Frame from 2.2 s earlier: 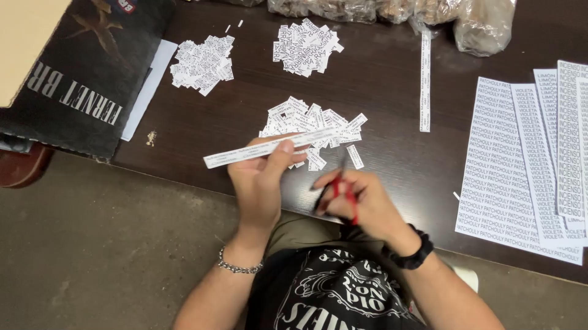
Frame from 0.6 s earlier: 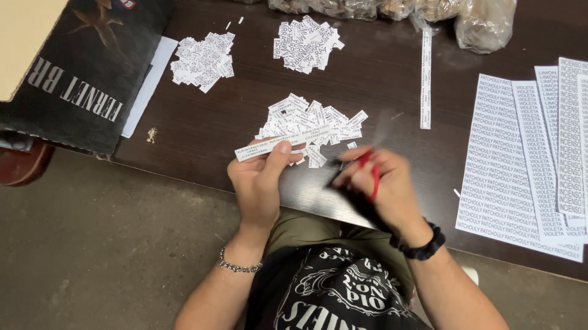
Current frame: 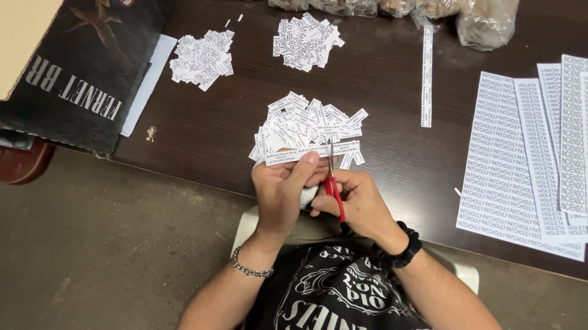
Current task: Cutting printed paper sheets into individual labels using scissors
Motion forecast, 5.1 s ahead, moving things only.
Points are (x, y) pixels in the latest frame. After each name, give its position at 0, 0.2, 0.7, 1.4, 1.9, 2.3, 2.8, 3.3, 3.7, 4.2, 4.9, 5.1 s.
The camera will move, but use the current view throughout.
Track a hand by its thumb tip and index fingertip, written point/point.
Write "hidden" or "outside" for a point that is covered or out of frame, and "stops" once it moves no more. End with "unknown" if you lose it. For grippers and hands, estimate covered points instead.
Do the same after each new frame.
red-handled scissors: (332, 181) (332, 181) (376, 150) (329, 182) (329, 180) (390, 167) (519, 216) (475, 241) (460, 206) (451, 178) (341, 188) (339, 186)
Maderas del Oriente paper strip: (312, 152) (312, 152) (310, 163) (325, 153) (325, 153) hidden hidden hidden hidden hidden hidden hidden
Maderas del Oriente paper strip: (427, 76) (427, 76) (427, 76) (427, 76) (427, 76) (427, 76) (453, 76) (421, 179) (447, 212) (347, 193) (295, 161) (294, 160)
left hand: (319, 153)/(325, 165) (319, 151)/(325, 167) (328, 165)/(330, 150) (316, 153)/(318, 167) (313, 153)/(317, 166) (329, 153)/(314, 178) (440, 188)/(452, 127) (389, 234)/(394, 234) (388, 260)/(383, 260) (372, 253)/(360, 208) (334, 158)/(340, 168) (331, 157)/(338, 168)
right hand: (307, 203)/(306, 191) (306, 202)/(305, 190) (334, 160)/(345, 139) (303, 205)/(304, 192) (304, 201)/(305, 196) (413, 156)/(362, 172) (545, 237)/(473, 224) (440, 253)/(434, 250) (416, 210)/(414, 197) (403, 176)/(409, 174) (312, 209)/(313, 196) (312, 205)/(313, 195)

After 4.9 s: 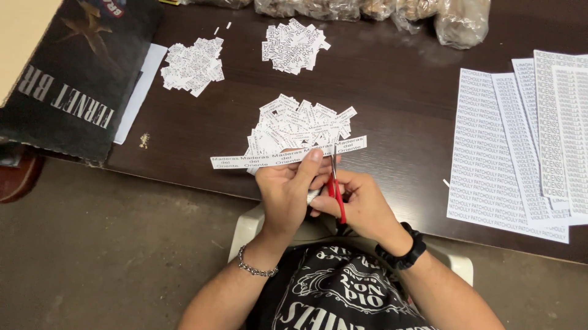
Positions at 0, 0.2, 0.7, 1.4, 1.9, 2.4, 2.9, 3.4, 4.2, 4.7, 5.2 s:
red-handled scissors: (334, 182) (333, 179) (346, 165) (323, 181) (324, 174) (358, 148) (342, 172) (329, 177) (382, 140) (329, 181) (332, 179)
Maderas del Oriente paper strip: (288, 156) (288, 154) (265, 154) (278, 141) (289, 147) (279, 151) (282, 134) (311, 149) (320, 155) (330, 147) (330, 150)
left hand: (325, 151)/(332, 161) (323, 150)/(330, 161) (310, 154)/(312, 155) (299, 142)/(304, 147) (316, 142)/(324, 154) (313, 144)/(318, 141) (287, 136)/(299, 148) (316, 151)/(322, 165) (321, 159)/(325, 149) (322, 149)/(321, 164) (319, 153)/(321, 170)
right hand: (307, 203)/(307, 191) (308, 199)/(307, 189) (316, 175)/(317, 171) (301, 211)/(298, 189) (301, 194)/(302, 188) (322, 159)/(328, 146) (325, 190)/(317, 174) (304, 198)/(303, 186) (343, 152)/(355, 135) (307, 206)/(308, 195) (306, 197)/(311, 196)

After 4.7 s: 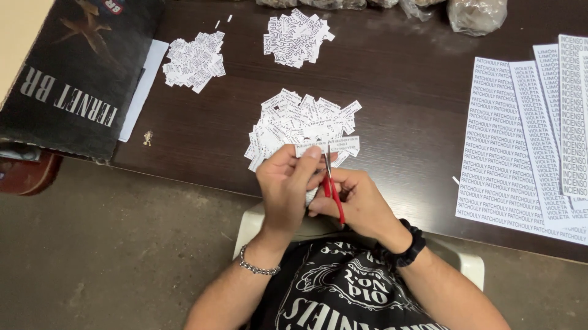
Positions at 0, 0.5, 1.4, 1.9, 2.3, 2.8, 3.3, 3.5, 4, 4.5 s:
red-handled scissors: (329, 182) (332, 180) (480, 196) (557, 242) (528, 237) (491, 229) (454, 210) (449, 208) (447, 210) (442, 219)
large pile of cut labels: (301, 123) (301, 123) (301, 123) (308, 131) (298, 133) (240, 134) (241, 132) (241, 132) (232, 129) (211, 128)
small pile of cut labels: (194, 60) (194, 60) (194, 60) (194, 60) (194, 60) (194, 60) (201, 54) (213, 35) stops
left hand: (320, 148)/(320, 164) (318, 152)/(321, 170) (390, 222)/(388, 177) (375, 138)/(383, 129) (362, 142)/(350, 101) (283, 133)/(287, 132) (209, 94)/(208, 89) (219, 69)/(211, 83) (302, 164)/(281, 132) (247, 126)/(219, 98)
right hand: (305, 207)/(307, 195) (305, 198)/(309, 197) (518, 214)/(439, 216) (585, 264)/(513, 252) (551, 255)/(486, 254) (513, 246)/(457, 246) (473, 226)/(421, 232) (463, 222)/(417, 230) (460, 224)/(412, 230) (460, 237)/(413, 240)

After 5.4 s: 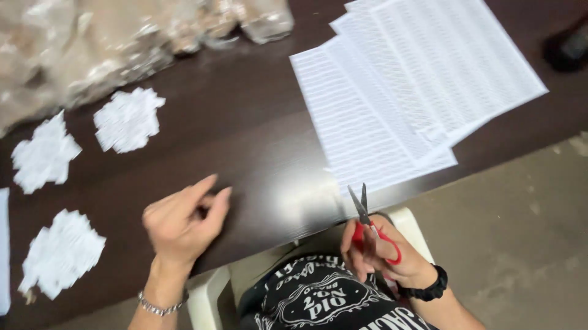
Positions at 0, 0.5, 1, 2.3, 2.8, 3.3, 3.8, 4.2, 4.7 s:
red-handled scissors: (366, 225) (489, 223) (513, 207) (374, 200) (282, 126) (272, 132) (252, 203) (245, 201) (227, 239)
VAINILLA printed sheet: (457, 60) (497, 44) (504, 37) (243, 177) (127, 242) (94, 213) outside outside outside
left hand: (222, 185)/(214, 180) (460, 136)/(470, 109) (484, 92)/(473, 105) (198, 190)/(177, 166) (34, 260)/(29, 273) (204, 266)/(195, 238) (108, 230)/(136, 237) (81, 255)/(112, 269) (108, 258)/(128, 268)
right hand: (367, 233)/(345, 250) (516, 249)/(445, 247) (538, 233)/(467, 229) (347, 215)/(345, 191) (246, 152)/(262, 99) (227, 152)/(242, 124) (239, 235)/(232, 217) (229, 228)/(222, 212) (217, 275)/(212, 253)

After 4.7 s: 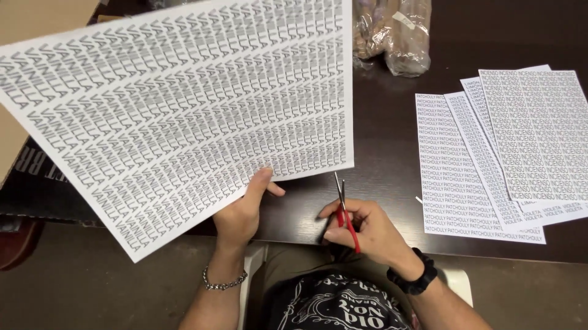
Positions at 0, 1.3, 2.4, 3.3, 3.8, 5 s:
red-handled scissors: (344, 212) (353, 197) (352, 199) (367, 215) (368, 216) (349, 185)
VAINILLA printed sheet: (202, 115) (212, 119) (211, 122) (233, 148) (233, 148) (200, 141)
left hand: (266, 174)/(273, 191) (279, 176)/(282, 184) (277, 178)/(282, 190) (292, 201)/(302, 220) (290, 200)/(301, 223) (277, 204)/(283, 221)
right hand: (324, 237)/(321, 217) (332, 220)/(329, 201) (332, 221)/(329, 204) (340, 229)/(338, 221) (337, 227)/(336, 225) (315, 196)/(324, 197)

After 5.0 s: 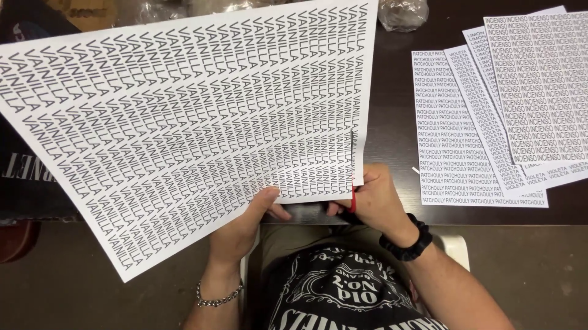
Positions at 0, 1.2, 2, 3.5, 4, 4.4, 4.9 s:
red-handled scissors: (353, 183) (380, 193) (387, 187) (396, 172) (392, 147) (459, 69) (337, 224)
VAINILLA printed sheet: (207, 128) (243, 141) (245, 149) (251, 166) (259, 154) (215, 119) (197, 108)
VAINILLA paper strip: hidden hidden hidden hidden (403, 183) (386, 122) (386, 122)
left hand: (280, 197)/(284, 215) (287, 219)/(294, 246) (291, 229)/(294, 250) (289, 232)/(291, 258) (295, 223)/(293, 227) (281, 190)/(286, 207) (268, 170)/(275, 189)
right hand: (319, 192)/(326, 194) (350, 196)/(360, 215) (362, 190)/(372, 213) (368, 174)/(385, 198) (370, 156)/(396, 175) (465, 61)/(475, 79) (313, 248)/(318, 230)

